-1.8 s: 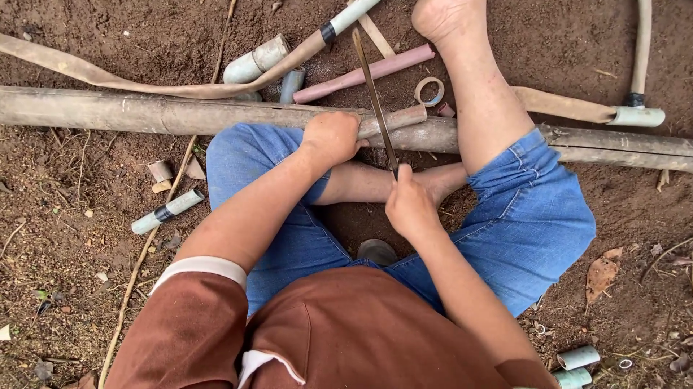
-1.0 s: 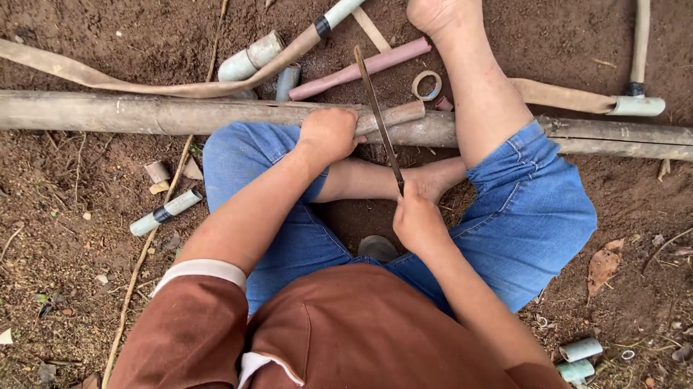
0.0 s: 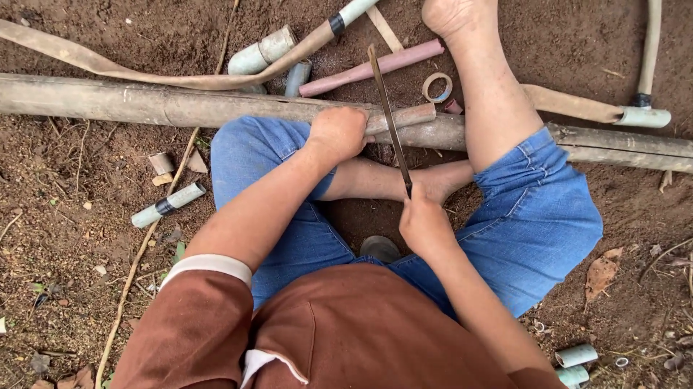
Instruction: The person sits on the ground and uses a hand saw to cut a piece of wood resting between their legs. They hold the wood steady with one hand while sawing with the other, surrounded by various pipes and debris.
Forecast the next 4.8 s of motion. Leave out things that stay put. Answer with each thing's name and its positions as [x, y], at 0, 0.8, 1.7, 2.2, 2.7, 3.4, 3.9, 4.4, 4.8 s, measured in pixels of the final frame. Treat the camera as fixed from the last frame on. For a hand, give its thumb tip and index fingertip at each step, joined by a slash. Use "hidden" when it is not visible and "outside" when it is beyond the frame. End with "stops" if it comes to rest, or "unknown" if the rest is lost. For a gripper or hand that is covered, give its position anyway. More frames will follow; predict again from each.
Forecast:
hand saw with black handle: [391, 121] [388, 120] hidden hidden hidden [385, 63] [389, 77] [386, 90] [402, 106]
short gray-brown pipe: [382, 122] [380, 113] [384, 84] [381, 77] [386, 79] [392, 87] [391, 92] [388, 100] [392, 92]
left hand: [364, 140]/[351, 131] [362, 131]/[349, 125] [365, 111]/[356, 99] [362, 105]/[353, 90] [364, 105]/[355, 97] [364, 109]/[357, 106] [367, 114]/[359, 109] [362, 119]/[357, 115] [367, 111]/[356, 106]

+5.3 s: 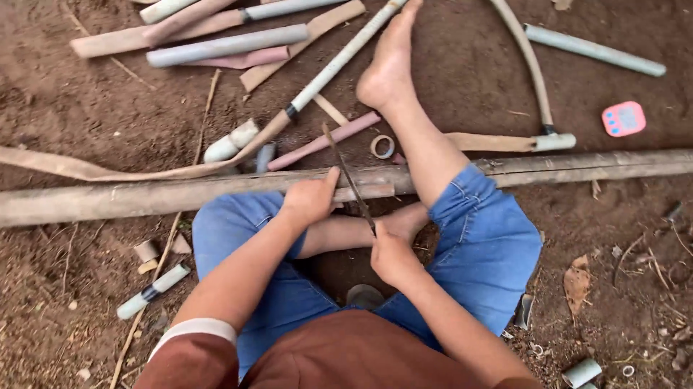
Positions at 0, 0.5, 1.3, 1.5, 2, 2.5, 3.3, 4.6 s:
hand saw with black handle: [350, 179] [355, 190] [343, 184] [346, 186] [371, 186] [486, 159] [499, 143] [327, 160]
short gray-brown pipe: [349, 193] [347, 188] [340, 192] [340, 193] [336, 191] [299, 119] [190, 173] [326, 171]
left hand: [331, 199]/[329, 178] [339, 201]/[325, 170] [333, 210]/[317, 196] [335, 211]/[317, 197] [333, 209]/[315, 205] [286, 135]/[314, 153] [210, 135]/[219, 169] [321, 166]/[315, 173]
right hand: outside/[373, 5] [411, 8]/[376, 17] [371, 245]/[376, 243] [372, 247]/[376, 244] [384, 248]/[382, 239] [445, 231]/[445, 221] [454, 216]/[453, 208] [356, 215]/[359, 205]

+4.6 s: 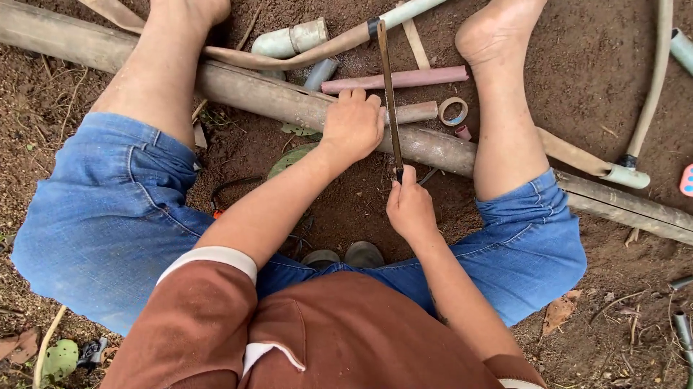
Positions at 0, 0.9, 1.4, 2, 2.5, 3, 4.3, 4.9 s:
hand saw with black handle: [390, 102] [394, 119] [391, 119] [390, 86] [389, 92] [394, 103] [393, 107] [389, 94]
short gray-brown pipe: [384, 117] [388, 122] [390, 125] [391, 128] [388, 128] [390, 130] [390, 129] [385, 129]
right hand: [399, 183]/[404, 170] [399, 202]/[403, 193] [398, 203]/[403, 193] [398, 177]/[400, 166] [395, 181]/[397, 173] [398, 188]/[398, 181] [395, 191]/[397, 181] [394, 181]/[394, 172]

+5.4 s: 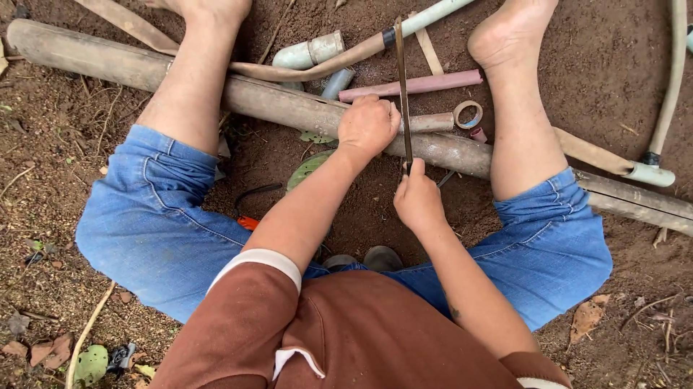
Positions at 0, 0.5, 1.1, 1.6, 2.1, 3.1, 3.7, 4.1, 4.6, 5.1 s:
hand saw with black handle: [404, 95] [404, 95] [405, 121] [404, 114] [405, 110] [409, 113] [443, 123] [447, 118] [416, 96] [413, 89]
short gray-brown pipe: [400, 125] [401, 125] [400, 132] [398, 129] [399, 127] [403, 128] [402, 106] [409, 116] [408, 120] [402, 123]
left hand: [392, 109]/[381, 118] [392, 113]/[382, 120] [392, 113]/[382, 121] [391, 113]/[380, 120] [391, 111]/[380, 119] [395, 133]/[383, 123] [385, 118]/[389, 97] [381, 124]/[390, 105] [382, 127]/[389, 109] [375, 137]/[377, 125]
right hand: [409, 180]/[409, 172] [410, 180]/[409, 172] [411, 200]/[412, 190] [409, 194]/[408, 185] [408, 192]/[408, 184] [411, 193]/[410, 182] [427, 183]/[431, 169] [427, 183]/[430, 167] [414, 173]/[420, 157] [412, 174]/[414, 163]

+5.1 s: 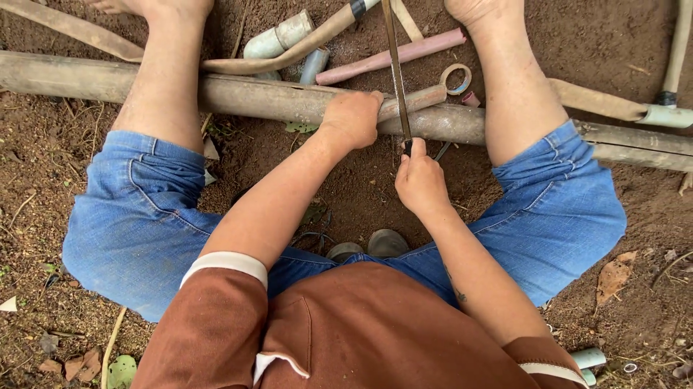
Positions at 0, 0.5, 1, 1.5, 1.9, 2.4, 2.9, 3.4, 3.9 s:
hand saw with black handle: [396, 71] [393, 77] [392, 86] [393, 81] [397, 89] [397, 94] [400, 111] [401, 101] [400, 100]
left hand: [367, 127]/[367, 114] [361, 126]/[360, 123] stops
right hand: [408, 159]/[409, 148] [407, 162]/[407, 155] [412, 166]/[411, 164] [412, 165]/[411, 161] [411, 171]/[411, 167] [410, 177]/[411, 172] [415, 191]/[415, 184] [413, 183]/[413, 178] [414, 184]/[412, 177]

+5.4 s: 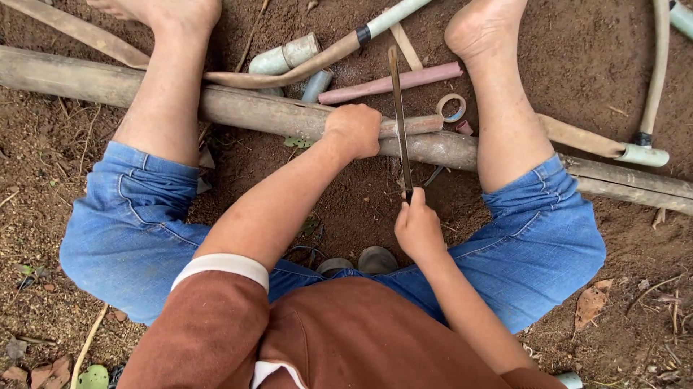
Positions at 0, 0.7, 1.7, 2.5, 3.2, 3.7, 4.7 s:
hand saw with black handle: [401, 124] [395, 85] [398, 93] [399, 103] [401, 107] [405, 108] [412, 107]
short gray-brown pipe: [389, 128] [389, 126] [390, 124] [390, 121] [390, 112] [395, 115] [400, 113]
left hand: [363, 143]/[359, 137] [362, 144]/[358, 138] [363, 140]/[358, 134] [365, 136]/[360, 130] [364, 129]/[361, 128] [368, 131]/[364, 130] [373, 128]/[368, 127]
right hand: [408, 200]/[407, 193] [406, 171]/[405, 163] [409, 174]/[406, 169] [407, 184]/[406, 177] [405, 184]/[407, 174] [409, 185]/[410, 175] [413, 184]/[413, 177]

